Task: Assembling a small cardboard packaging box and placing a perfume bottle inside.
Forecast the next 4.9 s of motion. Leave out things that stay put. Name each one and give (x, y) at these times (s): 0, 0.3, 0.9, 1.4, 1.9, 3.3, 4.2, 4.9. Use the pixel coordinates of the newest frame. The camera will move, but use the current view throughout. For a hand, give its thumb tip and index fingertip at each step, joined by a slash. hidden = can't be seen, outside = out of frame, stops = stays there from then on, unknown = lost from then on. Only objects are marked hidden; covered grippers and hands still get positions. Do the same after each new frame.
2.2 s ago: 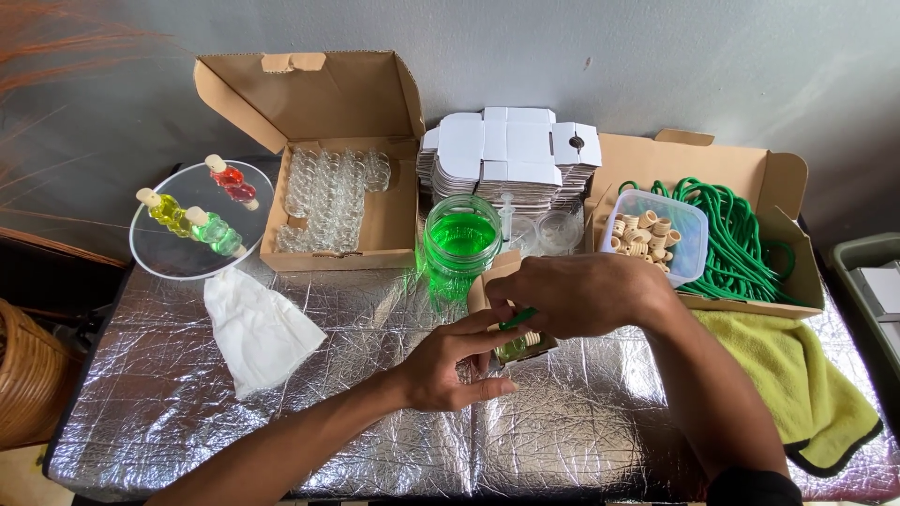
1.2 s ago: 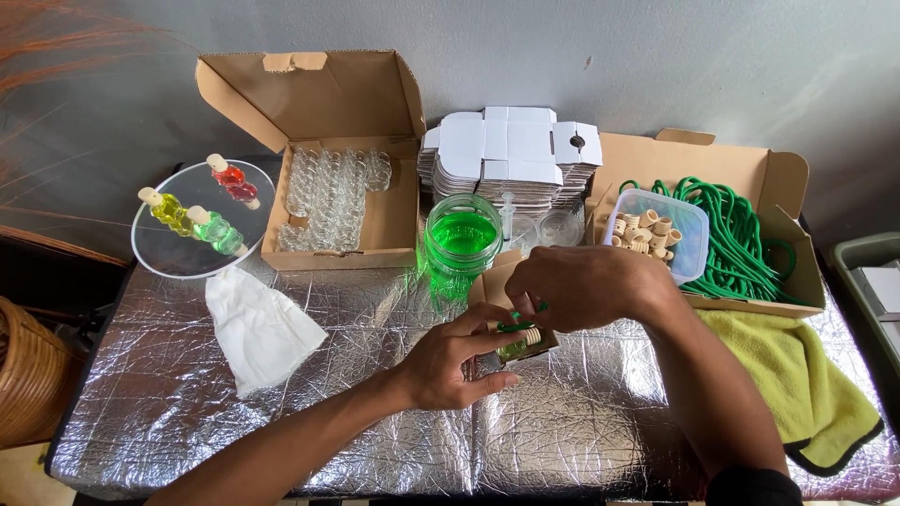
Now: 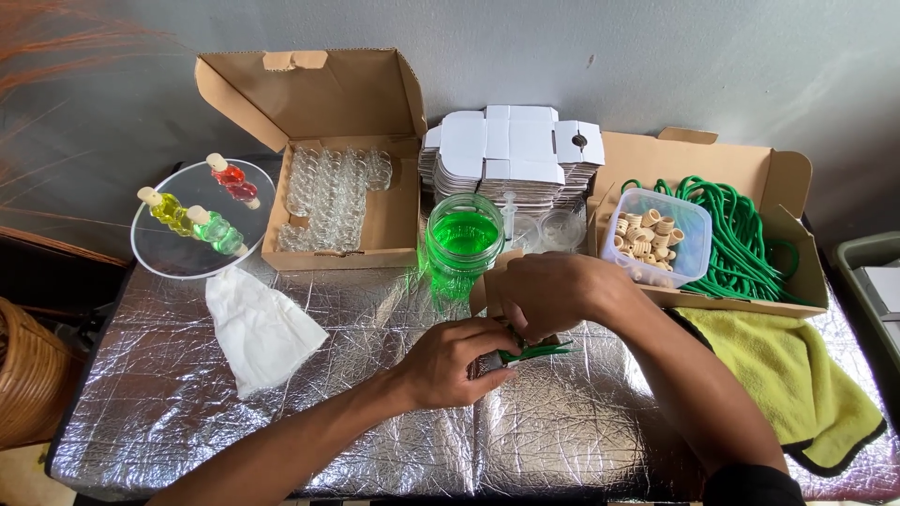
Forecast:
perfume bottle with wooden cap and green cord: (525, 344) (522, 338) (521, 330) (518, 327) (514, 327) (516, 334) stops
left hand: (513, 372)/(516, 352) (511, 369)/(515, 350) (507, 359)/(509, 351) (506, 355)/(505, 344) (501, 354)/(504, 346) stops
right hand: (527, 337)/(518, 336) (543, 339)/(543, 346) (543, 334)/(541, 327) (547, 333)/(544, 326) (536, 366)/(541, 337) (517, 323)/(516, 330) (521, 326)/(513, 337) (524, 323)/(520, 336)

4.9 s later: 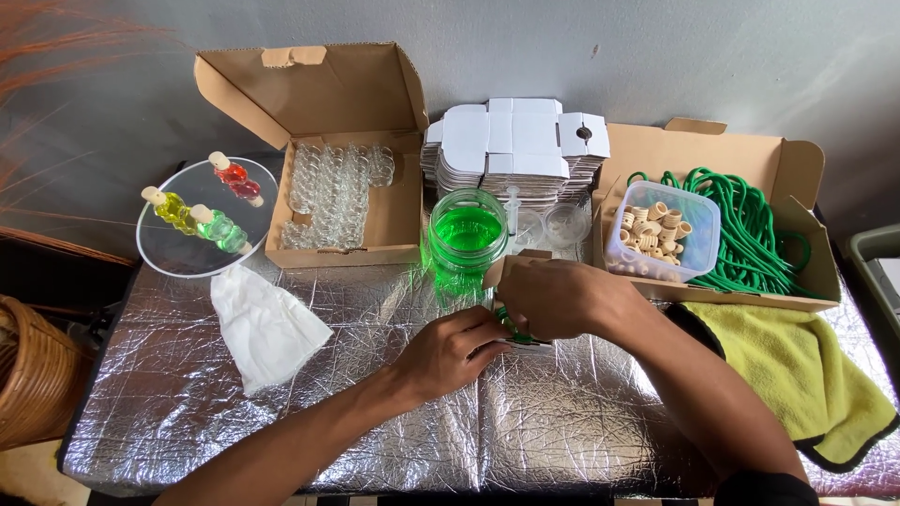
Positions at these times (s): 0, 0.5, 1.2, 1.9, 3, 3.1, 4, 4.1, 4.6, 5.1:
small white cardboard box: (519, 332) (521, 330) (522, 321) (522, 319) (519, 324) (520, 325) (527, 313) stops
left hand: (507, 344)/(510, 338) (504, 346)/(508, 340) (508, 346)/(513, 325) (511, 345)/(508, 315) (509, 347)/(503, 318) (509, 347)/(505, 317) (514, 354)/(483, 344) (515, 367)/(475, 354) (512, 352)/(483, 342) (511, 344)/(490, 340)
right hand: (528, 319)/(523, 332) (523, 312)/(520, 325) (546, 306)/(540, 316) (557, 334)/(563, 332) (530, 317)/(512, 315) (524, 317)/(509, 311) (558, 294)/(562, 300) (564, 304)/(563, 308) (550, 340)/(547, 333) (554, 324)/(540, 318)

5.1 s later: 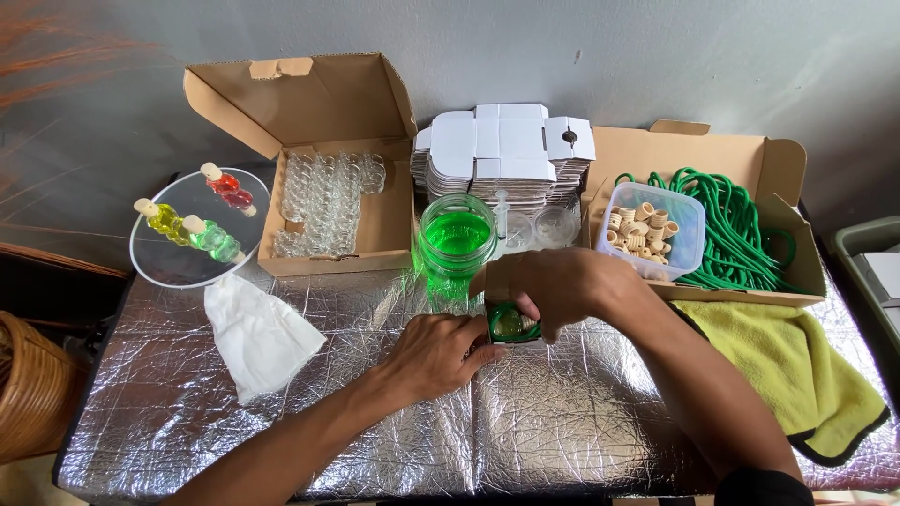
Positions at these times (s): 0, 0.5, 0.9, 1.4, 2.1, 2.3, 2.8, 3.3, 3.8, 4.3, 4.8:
left hand: (502, 344)/(482, 341) (501, 346)/(481, 342) (497, 345)/(480, 339) (504, 355)/(504, 336) (506, 356)/(512, 336) (506, 355)/(511, 331) (508, 355)/(507, 340) (507, 350)/(511, 334) (494, 330)/(494, 326) (507, 341)/(501, 335) (521, 379)/(521, 350)
right hand: (543, 323)/(530, 318) (547, 328)/(537, 324) (519, 311)/(517, 320) (512, 307)/(514, 315) (516, 308)/(506, 309) (513, 311)/(506, 318) (531, 310)/(532, 317) (536, 306)/(532, 307) (521, 316)/(517, 323) (538, 304)/(536, 310) (517, 312)/(525, 322)

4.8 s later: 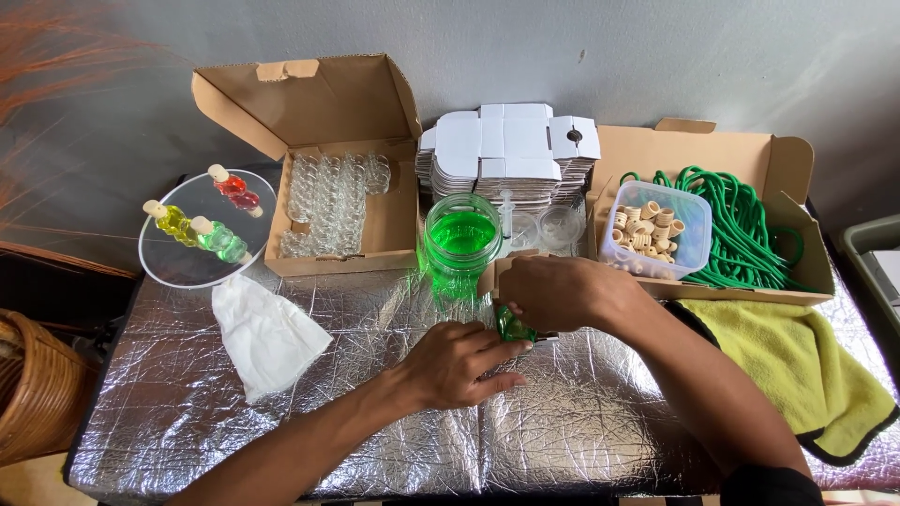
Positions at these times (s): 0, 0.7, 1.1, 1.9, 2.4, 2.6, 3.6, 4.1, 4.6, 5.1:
left hand: (526, 379)/(525, 350) (508, 337)/(506, 335) (514, 344)/(511, 337) (509, 348)/(502, 340) (513, 351)/(502, 343) (513, 347)/(505, 331) (505, 343)/(492, 311) (477, 302)/(464, 299) (488, 317)/(484, 297) (517, 368)/(484, 308)
right hand: (522, 313)/(530, 322) (528, 303)/(539, 315) (535, 318)/(538, 327) (529, 310)/(530, 319) (521, 321)/(517, 327) (514, 305)/(512, 308) (533, 300)/(519, 302) (643, 268)/(614, 238) (569, 269)/(562, 257) (560, 296)/(548, 291)

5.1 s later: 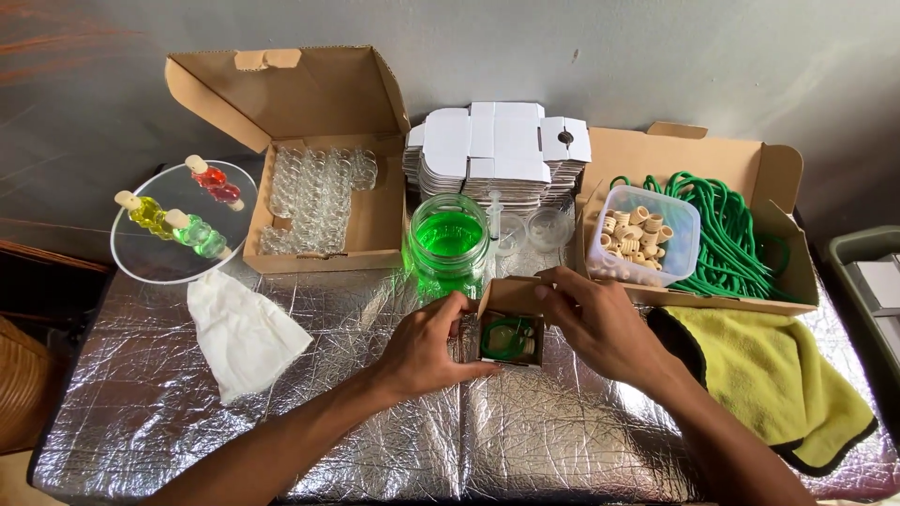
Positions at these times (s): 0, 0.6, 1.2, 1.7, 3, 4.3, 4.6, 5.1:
small white cardboard box: (510, 330) (506, 323) (499, 317) (499, 317) (501, 317) (497, 312) (497, 313) (488, 314)
left hand: (500, 376)/(469, 313) (499, 359)/(471, 318) (492, 346)/(467, 315) (487, 347)/(474, 290) (483, 342)/(482, 345) (484, 332)/(457, 348) (481, 332)/(459, 349) (482, 348)/(465, 371)
right hand: (546, 304)/(534, 299) (543, 306)/(523, 298) (532, 321)/(511, 304) (512, 331)/(502, 314) (510, 349)/(504, 335) (501, 336)/(506, 291) (513, 338)/(506, 291) (511, 347)/(487, 296)

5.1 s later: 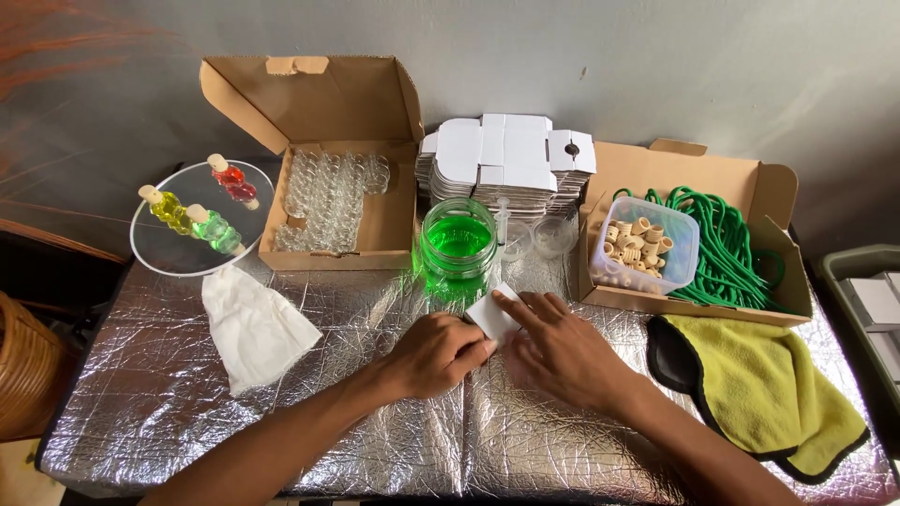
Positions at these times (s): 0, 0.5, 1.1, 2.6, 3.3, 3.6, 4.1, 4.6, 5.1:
small white cardboard box: (495, 313) (505, 330) (501, 338) (504, 329) (502, 325) (503, 331) (507, 334) (501, 332) (505, 323)
left hand: (489, 346)/(470, 369) (490, 348)/(495, 311) (499, 371)/(504, 313) (493, 352)/(490, 307) (473, 341)/(492, 297) (460, 351)/(499, 301) (482, 368)/(501, 302) (490, 366)/(489, 312) (486, 332)/(481, 332)
right hand: (517, 345)/(495, 296) (512, 374)/(505, 309) (498, 380)/(496, 303) (497, 367)/(495, 311) (488, 374)/(495, 293) (488, 368)/(503, 295) (494, 372)/(502, 305) (505, 370)/(498, 327) (500, 361)/(517, 297)

